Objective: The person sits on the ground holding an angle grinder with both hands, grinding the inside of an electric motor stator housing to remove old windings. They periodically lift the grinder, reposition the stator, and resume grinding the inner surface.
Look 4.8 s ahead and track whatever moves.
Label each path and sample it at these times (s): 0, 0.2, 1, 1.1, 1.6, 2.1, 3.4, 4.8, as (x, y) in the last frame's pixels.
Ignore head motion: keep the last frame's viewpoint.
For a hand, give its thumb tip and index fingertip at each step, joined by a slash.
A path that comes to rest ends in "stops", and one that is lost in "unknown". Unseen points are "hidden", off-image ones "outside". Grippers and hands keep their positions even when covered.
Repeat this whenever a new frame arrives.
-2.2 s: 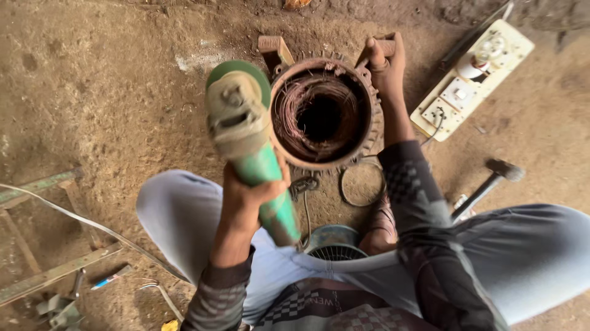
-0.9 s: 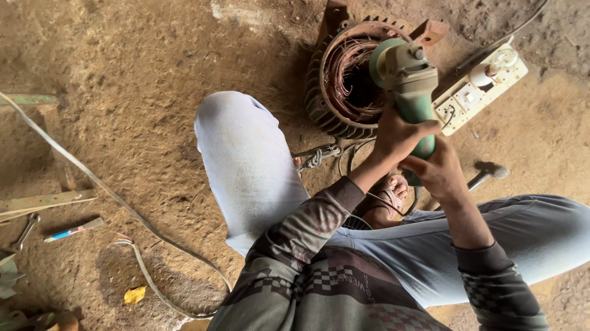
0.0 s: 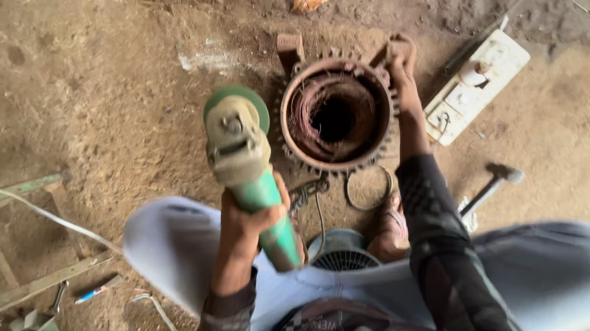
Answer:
green angle grinder: (249, 175) (241, 172) (169, 190) (150, 187) (149, 194) (149, 204) (303, 200) (399, 153)
rusty motor stator housing with copper windings: (336, 114) (337, 111) (333, 128) (333, 128) (329, 110) (326, 122) (312, 129) (312, 129)
left hand: (280, 209)/(270, 169) (277, 210)/(262, 167) (212, 206)/(198, 175) (196, 201)/(182, 175) (181, 208)/(174, 191) (183, 211)/(174, 197) (345, 231)/(334, 212) (430, 196)/(405, 158)

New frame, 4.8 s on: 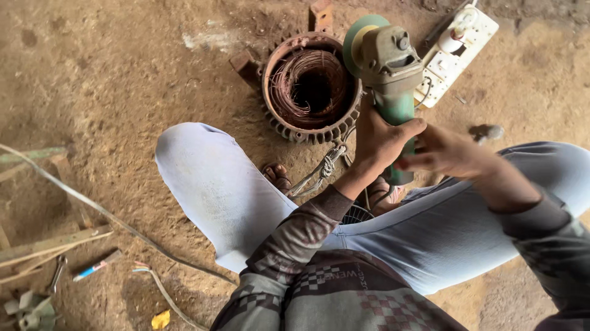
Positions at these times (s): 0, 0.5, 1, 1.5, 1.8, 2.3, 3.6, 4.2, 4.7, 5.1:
green angle grinder: (391, 90) (348, 87) (348, 95) (344, 90) (345, 91) (341, 91) stops
left hand: (420, 120)/(397, 93) (379, 93)/(369, 84) (368, 89)/(365, 89) (367, 85)/(367, 86) (367, 86)/(367, 86) (364, 86)/(363, 86) (361, 90)/(359, 90) stops
right hand: (400, 165)/(388, 132) (360, 134)/(370, 101) (364, 132)/(380, 123) (362, 127)/(373, 115) (365, 128)/(374, 116) (360, 128)/(370, 114) (355, 129)/(371, 113) (353, 128)/(373, 116) (351, 127)/(369, 114) (353, 128)/(367, 113)

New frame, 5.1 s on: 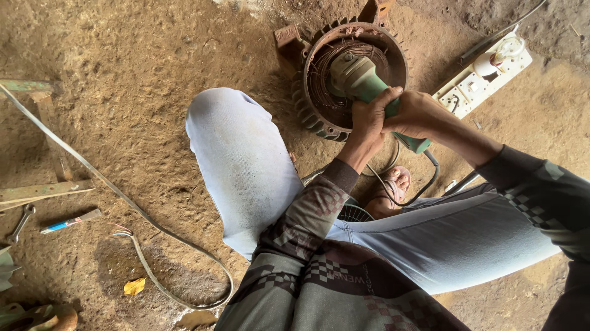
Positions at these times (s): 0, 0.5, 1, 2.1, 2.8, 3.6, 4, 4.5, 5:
green angle grinder: (372, 91) (371, 91) (369, 89) (367, 88) (366, 86) (368, 86) (369, 87) (380, 90) (387, 88)
left hand: (396, 91)/(391, 91) (395, 90)/(392, 91) (392, 89)/(388, 89) (389, 89)/(385, 89) (390, 88)/(387, 88) (392, 88)/(390, 88) (394, 91)/(390, 89) (406, 93)/(402, 93) (415, 89)/(409, 88)
right hand: (380, 131)/(395, 119) (379, 129)/(395, 118) (378, 127)/(390, 121) (377, 124)/(394, 122) (376, 123)/(394, 120) (379, 125)/(394, 119) (379, 128)/(395, 119) (387, 132)/(397, 118) (396, 132)/(407, 122)

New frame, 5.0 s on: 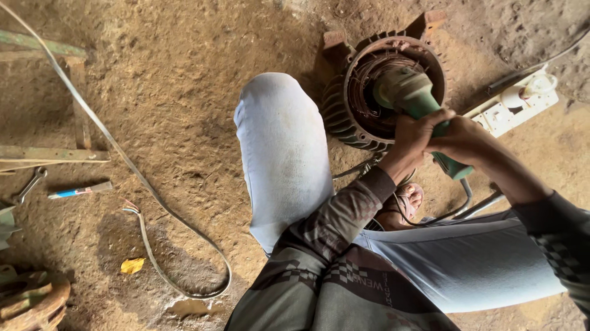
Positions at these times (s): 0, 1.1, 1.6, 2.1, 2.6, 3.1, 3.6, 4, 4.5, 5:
green angle grinder: (419, 107) (408, 103) (406, 102) (406, 102) (406, 103) stops
left hand: (449, 111)/(441, 110) (435, 108)/(430, 107) (433, 108)/(427, 107) (432, 109)/(426, 107) (431, 110)/(425, 108) (431, 110)/(427, 108) (428, 110)/(424, 109) stops
right hand: (422, 151)/(433, 143) (409, 143)/(422, 137) (408, 141)/(425, 141) (405, 142)/(422, 137) (405, 142)/(423, 136) (405, 142)/(423, 135) (405, 141)/(422, 136) stops

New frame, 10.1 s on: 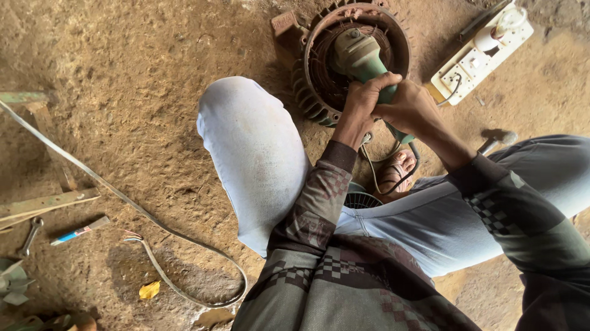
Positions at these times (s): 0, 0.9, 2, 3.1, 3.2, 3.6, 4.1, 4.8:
green angle grinder: (369, 71) (369, 71) (372, 69) (370, 71) (371, 71) (370, 71) (369, 72) (351, 81)
left hand: (394, 77)/(390, 76) (392, 78)/(390, 77) (396, 77)/(397, 78) (395, 77)/(394, 79) (395, 78)/(394, 79) (395, 79)/(394, 79) (391, 79)/(389, 80) (370, 90)/(368, 89)
right hand: (375, 113)/(389, 105) (372, 113)/(387, 107) (371, 113)/(389, 107) (371, 113)/(390, 108) (370, 113)/(390, 108) (370, 114)/(388, 106) (372, 113)/(386, 113) (353, 126)/(376, 108)

